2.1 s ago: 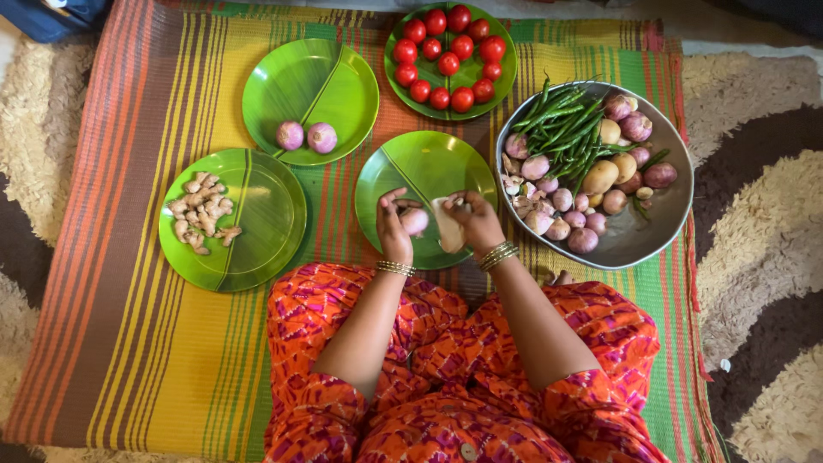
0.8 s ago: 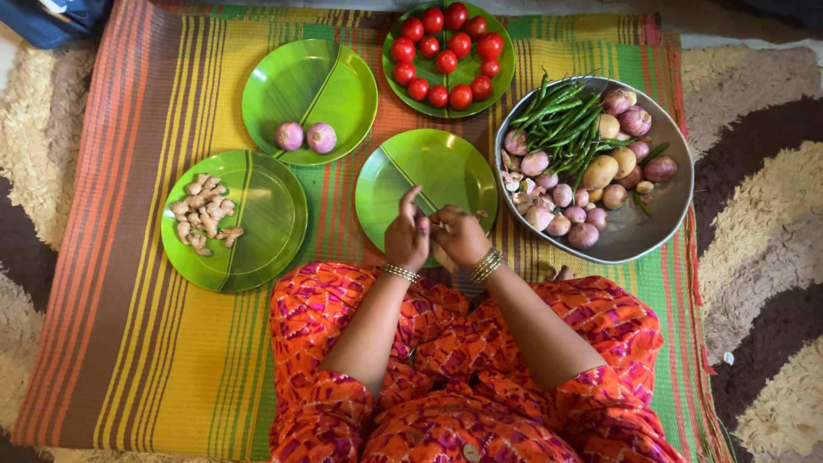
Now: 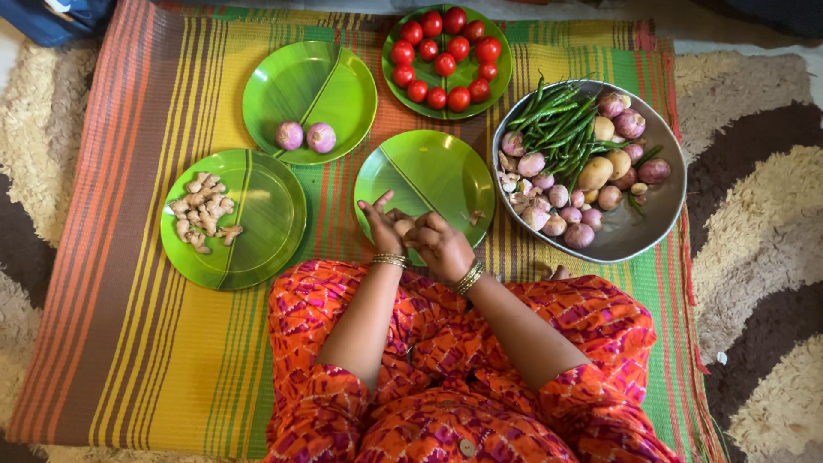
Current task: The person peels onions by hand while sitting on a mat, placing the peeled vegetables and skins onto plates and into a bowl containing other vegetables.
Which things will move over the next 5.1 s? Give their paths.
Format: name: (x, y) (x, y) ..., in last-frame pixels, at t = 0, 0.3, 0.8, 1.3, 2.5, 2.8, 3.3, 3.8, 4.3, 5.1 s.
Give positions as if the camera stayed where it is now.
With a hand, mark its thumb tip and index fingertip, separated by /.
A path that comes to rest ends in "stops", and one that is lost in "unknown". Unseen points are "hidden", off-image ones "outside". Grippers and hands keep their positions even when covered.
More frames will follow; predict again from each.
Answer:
pale pink onion: (404, 228) (400, 223) (427, 206) (441, 198) (431, 202) (431, 200) (431, 203) (445, 196) (440, 198) (462, 188)
small white cloth: (435, 254) (433, 254) (440, 246) (445, 237) (440, 241) (443, 236) (441, 238) (447, 236) (446, 237) (453, 225)
left hand: (356, 203)/(392, 190) (349, 202)/(380, 186) (384, 197)/(414, 176) (429, 209)/(429, 190) (428, 210)/(421, 200) (427, 208)/(423, 194) (404, 204)/(420, 197) (430, 210)/(424, 196) (424, 208)/(417, 204) (420, 212)/(417, 211)
right hand: (413, 244)/(408, 241) (419, 232)/(421, 230) (437, 211)/(432, 198) (452, 209)/(446, 187) (432, 218)/(436, 191) (432, 219)/(439, 187) (431, 222)/(437, 190) (440, 209)/(451, 186) (433, 214)/(446, 187) (465, 195)/(466, 185)

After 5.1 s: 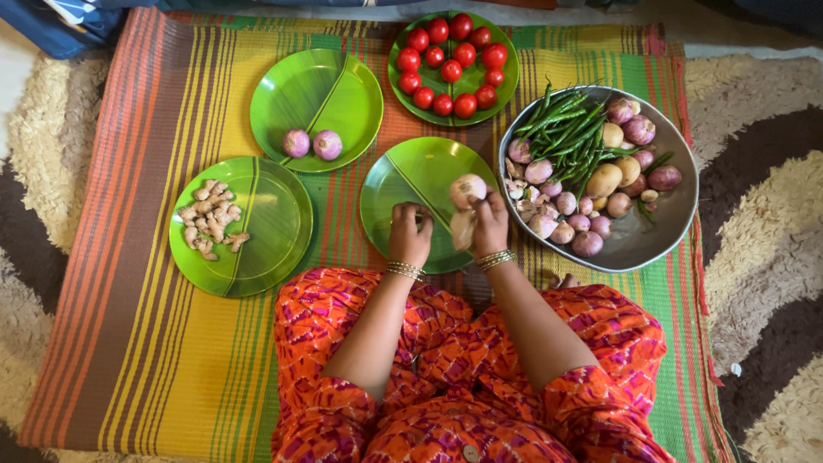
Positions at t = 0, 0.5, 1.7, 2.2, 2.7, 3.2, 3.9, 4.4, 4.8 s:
pale pink onion: (468, 192) (474, 190) (262, 120) (261, 129) (254, 129) (281, 144) stops
pale pink onion: (539, 171) (539, 171) (539, 171) (539, 171) (539, 171) (539, 171) (539, 171) (558, 187) (570, 196)
small white cloth: (462, 229) (465, 227) (440, 250) (440, 251) (439, 253) (438, 238) (387, 182) (402, 193) (413, 212)
left hand: (428, 215)/(425, 214) (431, 220)/(426, 211) (272, 126)/(259, 132) (260, 126)/(256, 148) (261, 131)/(249, 138) (276, 116)/(235, 121) (380, 156)/(390, 154) (389, 162)/(389, 164) (403, 193)/(404, 197)
right hand: (473, 199)/(474, 189) (480, 195)/(481, 185) (445, 210)/(439, 209) (445, 214)/(440, 211) (443, 215)/(438, 213) (443, 201)/(440, 199) (482, 164)/(482, 153) (549, 179)/(552, 173) (559, 188)/(563, 169)

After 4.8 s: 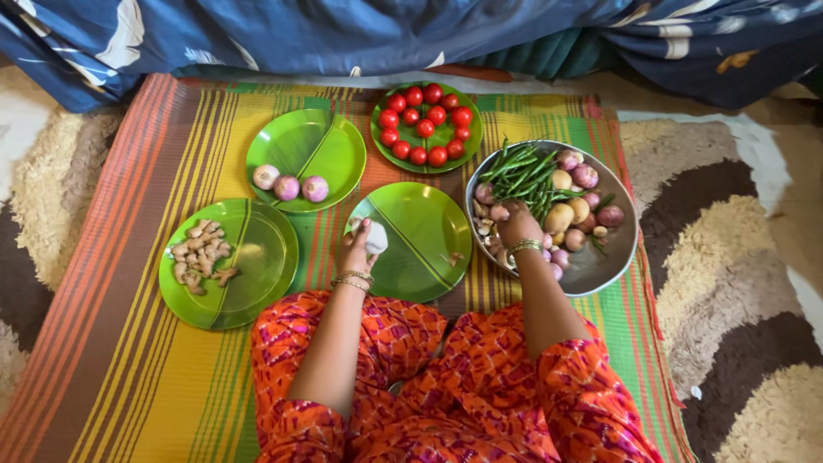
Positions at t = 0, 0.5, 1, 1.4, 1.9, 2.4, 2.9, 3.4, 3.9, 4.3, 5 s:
pale pink onion: (500, 212) (491, 201) (412, 211) (391, 219) (381, 220) (379, 213) (396, 216) (396, 211) (383, 206) stops
small white cloth: (373, 237) (387, 217) (384, 215) (375, 211) (366, 209) (353, 205) (359, 220) (346, 215) stops
left hand: (364, 221)/(366, 227) (384, 220)/(380, 224) (375, 223)/(377, 220) (374, 225)/(387, 215) (387, 233)/(391, 222) (375, 223)/(389, 218) (377, 241)/(356, 220) (401, 235)/(410, 234) (399, 234)/(396, 218) stops
right hand: (502, 217)/(504, 201) (495, 211)/(502, 193) (435, 229)/(427, 210) (402, 247)/(412, 218) (392, 254)/(400, 228) (396, 254)/(403, 224) (428, 227)/(412, 230) (409, 241)/(426, 207) (408, 239)/(414, 223) (411, 236)/(414, 229) (414, 240)/(419, 238)

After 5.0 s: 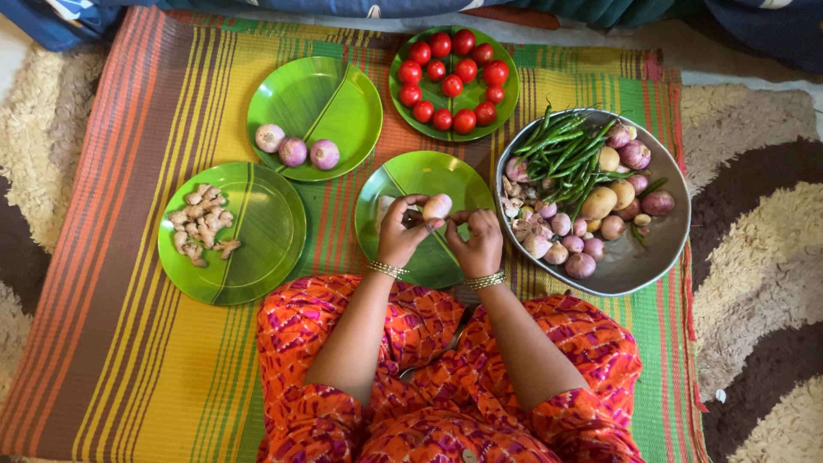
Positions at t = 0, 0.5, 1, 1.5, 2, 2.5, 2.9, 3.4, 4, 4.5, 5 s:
pale pink onion: (437, 207) (441, 213) (408, 207) (406, 214) (420, 215) (425, 223) (423, 223) (405, 209) (430, 209) (442, 214) (447, 209)
left hand: (440, 222)/(427, 199) (442, 226)/(434, 205) (389, 201)/(411, 192) (394, 198)/(426, 202) (402, 200)/(426, 217) (424, 206)/(432, 227) (419, 205)/(425, 236) (390, 195)/(402, 201) (443, 224)/(427, 187) (449, 228)/(441, 193) (441, 222)/(435, 210)
right hand: (451, 222)/(457, 222) (452, 227)/(460, 227) (473, 216)/(469, 222) (439, 224)/(448, 225) (433, 230)/(440, 227) (441, 237)/(444, 231) (441, 236)/(441, 236) (419, 254)/(420, 250) (455, 212)/(443, 216) (465, 209)/(446, 212) (469, 206)/(449, 208)

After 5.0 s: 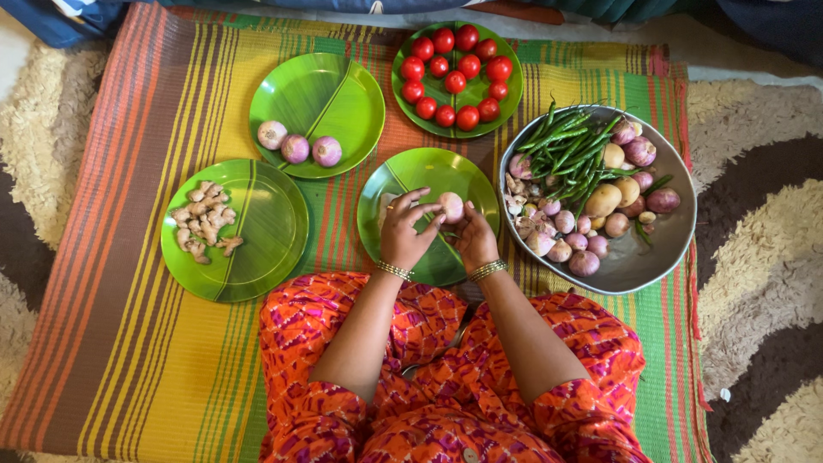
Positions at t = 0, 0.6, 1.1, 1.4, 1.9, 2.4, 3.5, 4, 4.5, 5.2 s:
left hand: (443, 220)/(437, 208) (434, 215)/(428, 210) (433, 213)/(425, 209) (434, 212)/(429, 208) (433, 215)/(426, 212) (436, 224)/(424, 219) (439, 224)/(433, 219) (449, 230)/(435, 215) (436, 214)/(431, 199) (438, 214)/(426, 200)
right hand: (472, 204)/(451, 206) (462, 207)/(452, 210) (456, 211)/(447, 210) (457, 211)/(448, 207) (450, 217)/(453, 197) (451, 214)/(440, 208) (458, 226)/(459, 200) (459, 220)/(462, 191) (458, 211)/(453, 196) (447, 217)/(456, 193)

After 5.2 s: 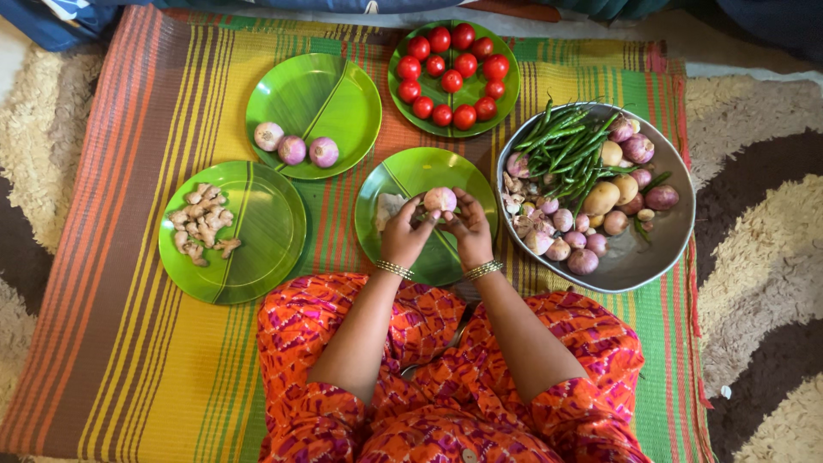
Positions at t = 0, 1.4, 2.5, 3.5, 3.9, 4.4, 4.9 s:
pale pink onion: (440, 202) (443, 211) (442, 214) (448, 201) (421, 206) stops
left hand: (436, 212)/(424, 198) (432, 221)/(425, 227) (436, 222)/(426, 231) (422, 216)/(422, 217) (408, 200)/(421, 199) (403, 200)/(421, 197) (421, 204)/(419, 194)
right hand: (446, 215)/(454, 191) (457, 207)/(454, 191) (453, 210)/(447, 196) (458, 206)/(464, 186) (442, 221)/(458, 179) (434, 222)/(437, 209) (439, 216)/(445, 209)

